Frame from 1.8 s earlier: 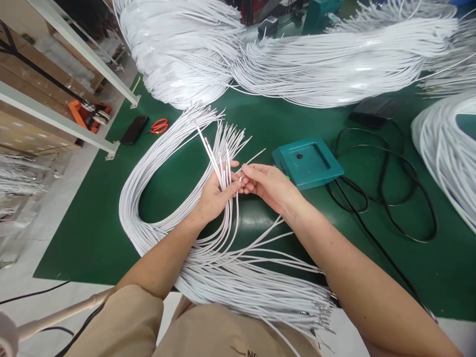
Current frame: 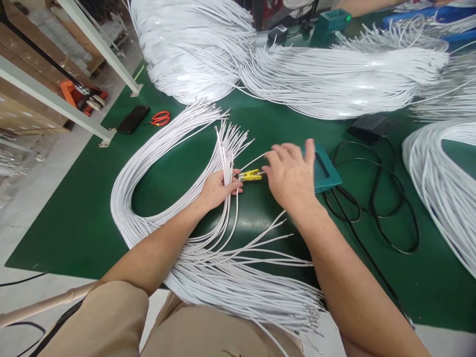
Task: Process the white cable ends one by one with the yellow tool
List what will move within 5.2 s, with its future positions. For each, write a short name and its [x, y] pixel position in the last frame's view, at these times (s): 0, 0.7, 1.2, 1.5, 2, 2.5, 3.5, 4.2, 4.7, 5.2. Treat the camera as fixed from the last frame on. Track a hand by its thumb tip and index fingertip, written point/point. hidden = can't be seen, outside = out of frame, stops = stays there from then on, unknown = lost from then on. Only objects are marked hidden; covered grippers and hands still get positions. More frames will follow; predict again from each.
single white cable: [237, 213] [234, 234] hidden hidden hidden hidden hidden hidden hidden hidden
left hand: [244, 183]/[241, 173] [234, 176]/[236, 173] [250, 190]/[244, 182] [247, 185]/[237, 179] [246, 182]/[234, 176] [247, 185]/[235, 181] [241, 179]/[240, 167] [243, 186]/[239, 172] [239, 185]/[235, 170] [237, 179]/[240, 173]
right hand: [268, 166]/[265, 160] [235, 222]/[243, 229] [247, 169]/[248, 174] [238, 174]/[241, 175] [245, 171]/[247, 180] [247, 162]/[246, 179] [254, 171]/[250, 168] [262, 171]/[256, 175] [265, 166]/[262, 154] unknown

